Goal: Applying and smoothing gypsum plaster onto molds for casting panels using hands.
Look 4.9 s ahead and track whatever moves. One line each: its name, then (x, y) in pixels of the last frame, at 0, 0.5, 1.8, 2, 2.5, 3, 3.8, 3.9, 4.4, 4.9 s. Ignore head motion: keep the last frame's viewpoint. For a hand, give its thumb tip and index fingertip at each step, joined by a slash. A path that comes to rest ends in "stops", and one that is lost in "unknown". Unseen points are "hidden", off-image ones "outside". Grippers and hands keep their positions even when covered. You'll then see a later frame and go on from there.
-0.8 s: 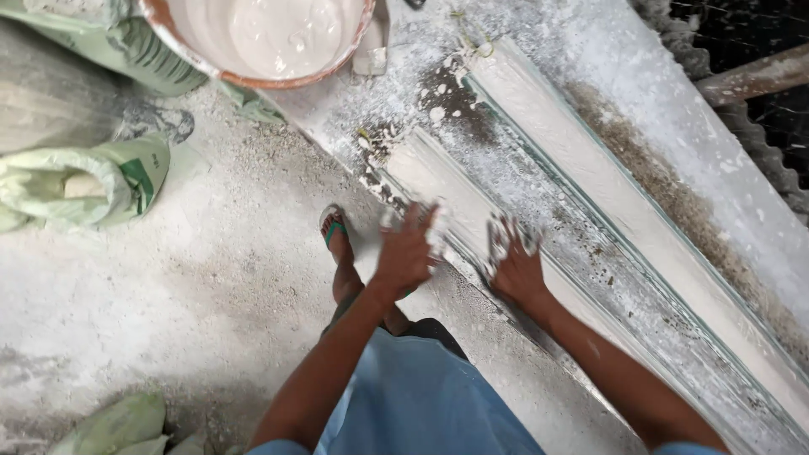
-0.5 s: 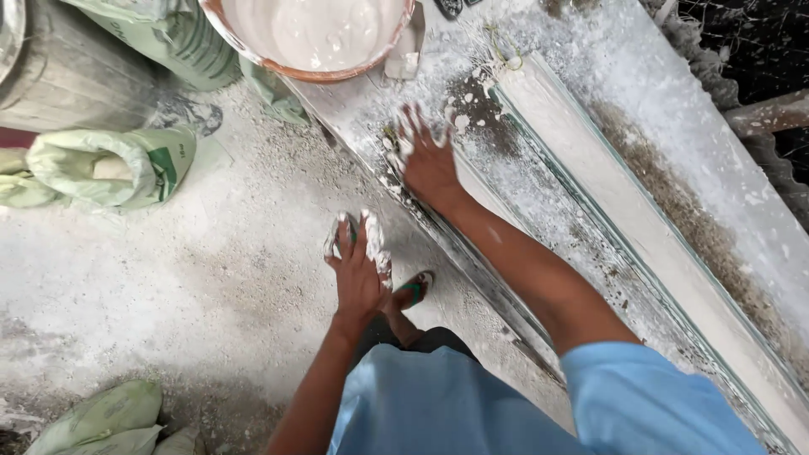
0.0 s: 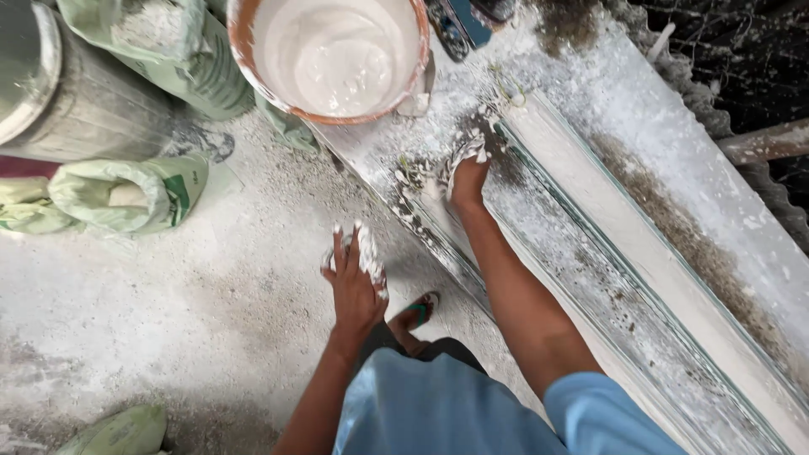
thin yellowish-green fiber strands: (503, 92) (503, 92) (532, 54) (506, 63) (488, 78) (504, 75) (487, 88) stops
left hand: (381, 280)/(374, 243) (439, 219)/(432, 204) (504, 59)/(499, 60) (495, 65)/(490, 66) (483, 84)/(476, 77) (485, 73)/(478, 65) (482, 92)/(480, 86) (491, 109)/(487, 109) (511, 113)/(506, 110) (514, 119)/(508, 108)
right hand: (484, 136)/(476, 142) (482, 225)/(481, 213) (526, 65)/(535, 74) (520, 78)/(527, 78) (489, 105)/(504, 97) (521, 88)/(524, 85) (528, 114)/(541, 108) (530, 115)/(538, 113) (527, 121)/(535, 120) (573, 171)/(581, 164)

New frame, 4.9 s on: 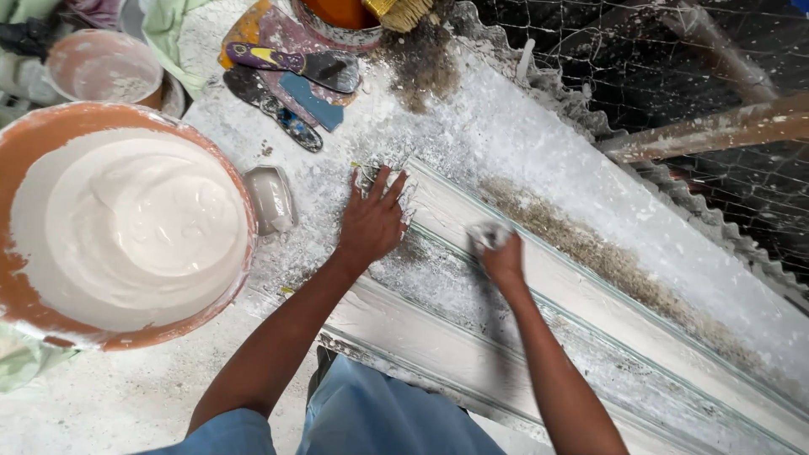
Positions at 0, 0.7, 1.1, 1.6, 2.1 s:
left hand: (401, 221)/(393, 204) (408, 223)/(404, 206) (391, 222)/(392, 219) (385, 243)/(380, 215) (368, 306)/(359, 275)
right hand: (479, 243)/(485, 229) (429, 216)/(430, 183) (416, 213)/(416, 182) (438, 235)/(449, 214) (478, 265)/(488, 244)

